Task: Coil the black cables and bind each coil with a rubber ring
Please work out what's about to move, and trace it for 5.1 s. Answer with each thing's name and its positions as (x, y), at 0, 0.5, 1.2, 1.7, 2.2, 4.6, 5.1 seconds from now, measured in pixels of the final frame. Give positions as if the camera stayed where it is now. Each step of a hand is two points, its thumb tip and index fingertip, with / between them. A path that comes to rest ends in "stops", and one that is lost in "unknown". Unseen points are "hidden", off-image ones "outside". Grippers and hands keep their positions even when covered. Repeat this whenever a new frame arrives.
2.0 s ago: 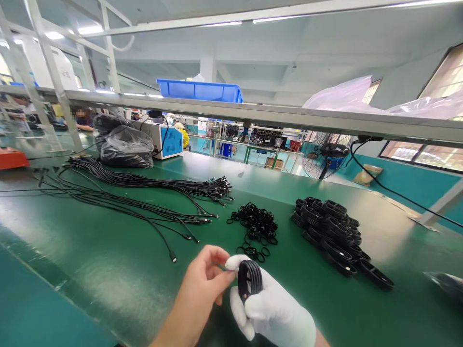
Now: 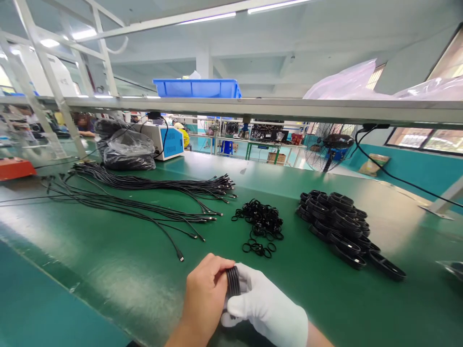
black cable: (143, 218) (143, 218) (143, 218) (143, 218) (143, 218) (143, 218) (114, 237)
left hand: (222, 273)/(237, 270) (223, 276)/(237, 262) (222, 273)/(236, 265) (227, 272)/(232, 258) (206, 244)/(212, 246) (217, 270)/(222, 273) (172, 263)/(175, 262)
right hand: (227, 318)/(221, 282) (235, 299)/(225, 279) (231, 302)/(221, 281) (241, 276)/(219, 286) (235, 304)/(226, 269) (291, 220)/(290, 209) unknown

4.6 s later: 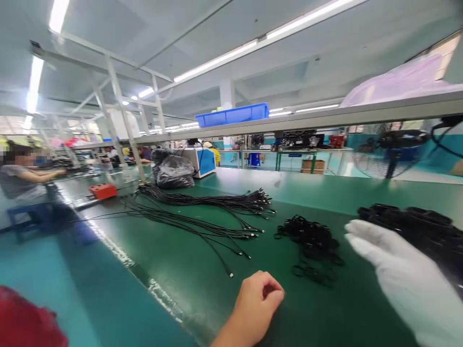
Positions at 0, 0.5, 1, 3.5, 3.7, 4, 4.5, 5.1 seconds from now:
black cable: (192, 232) (179, 245) (227, 271) (330, 286) (310, 317) (311, 300) (319, 294) (320, 299)
left hand: (272, 288)/(278, 292) (226, 274)/(228, 274) (287, 318)/(290, 320) unknown

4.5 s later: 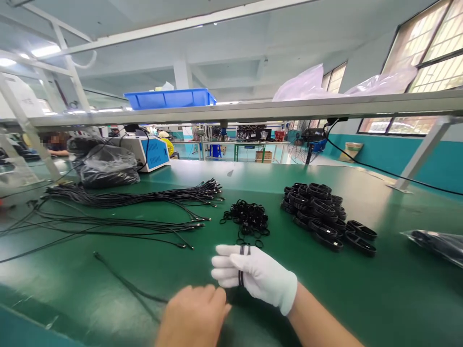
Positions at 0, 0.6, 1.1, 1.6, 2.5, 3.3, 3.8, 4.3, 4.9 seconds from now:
black cable: (241, 270) (242, 273) (231, 300) (228, 294) (221, 314) (233, 292) (240, 310) (242, 317) (217, 322)
left hand: (217, 300)/(217, 314) (203, 290)/(210, 295) (216, 307)/(213, 310) (207, 283)/(214, 292) (208, 285)/(210, 286) (226, 288)/(222, 286) (227, 311)/(230, 312) (222, 309)/(242, 298) (207, 303)/(226, 305)
right hand: (236, 259)/(227, 255) (247, 258)/(237, 256) (221, 299)/(206, 303) (229, 272)/(214, 266) (206, 310)/(196, 321) (234, 310)/(220, 333) (235, 323)/(219, 323) unknown

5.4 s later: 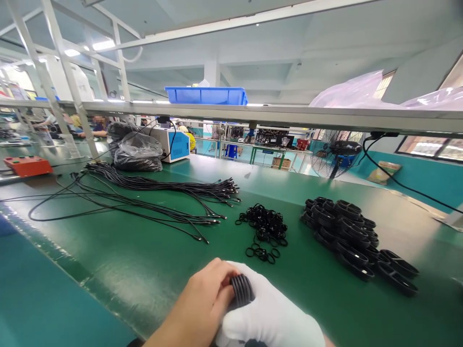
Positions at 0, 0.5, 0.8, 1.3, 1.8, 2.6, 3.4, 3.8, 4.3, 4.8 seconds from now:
black cable: (243, 294) (239, 302) (236, 297) (232, 302) (236, 298) (264, 262) (250, 271) (246, 283) (252, 277) (260, 292)
black rubber ring: hidden hidden hidden hidden hidden (247, 261) (246, 275) (246, 287) (243, 279) (246, 292)
left hand: (230, 285)/(243, 286) (234, 289)/(233, 283) (227, 291)/(233, 284) (221, 289)/(233, 293) (226, 289)/(238, 277) (245, 256)/(240, 265) unknown
right hand: (224, 339)/(213, 292) (223, 324)/(215, 318) (224, 335)/(218, 324) (220, 343)/(218, 334) (223, 328)/(220, 324) (250, 272)/(251, 260) (244, 283)/(244, 269) (234, 303)/(244, 252) (245, 301)/(239, 271) (260, 334)/(245, 281)

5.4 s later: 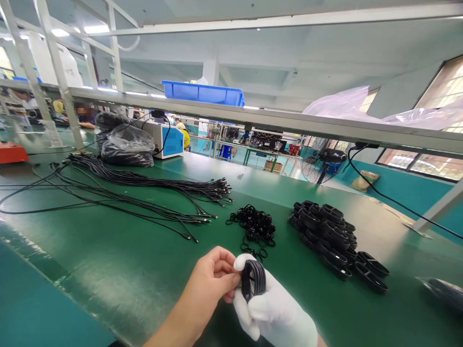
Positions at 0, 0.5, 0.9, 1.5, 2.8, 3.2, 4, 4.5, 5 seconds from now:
black cable: (253, 280) (235, 280) (229, 283) (231, 280) (222, 285) (222, 285) (226, 282) (228, 278) (229, 281)
left hand: (244, 273)/(237, 269) (229, 264)/(240, 257) (237, 267)/(233, 262) (234, 283)/(226, 286) (212, 268)/(229, 265) (214, 269)/(230, 268) (214, 264)/(219, 263) (222, 283)/(224, 290) (216, 268)/(220, 272)
right hand: (251, 308)/(235, 270) (242, 291)/(224, 270) (230, 289)/(219, 271) (221, 301)/(218, 278) (217, 324)/(211, 276) (216, 300)/(214, 286) (225, 294)/(218, 272) (226, 290)/(219, 272) (234, 288)/(220, 272)

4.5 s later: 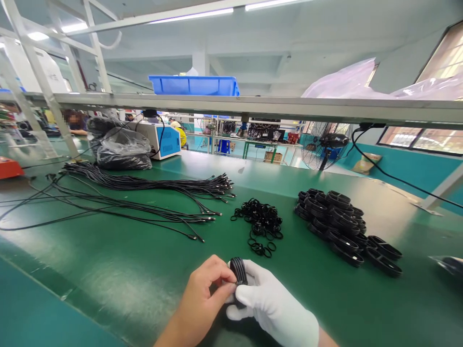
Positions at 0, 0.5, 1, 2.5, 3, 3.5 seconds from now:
black cable: (238, 278) (240, 282) (237, 287) (241, 294) (237, 290) (238, 295)
left hand: (232, 283)/(235, 291) (225, 270)/(229, 272) (226, 272)/(232, 261) (219, 259)/(222, 258) (227, 270)/(231, 271) (224, 271)/(231, 275)
right hand: (237, 294)/(228, 273) (245, 290)/(229, 273) (241, 285)/(224, 289) (251, 306)/(239, 263) (249, 310)/(235, 276) (250, 296)/(238, 274)

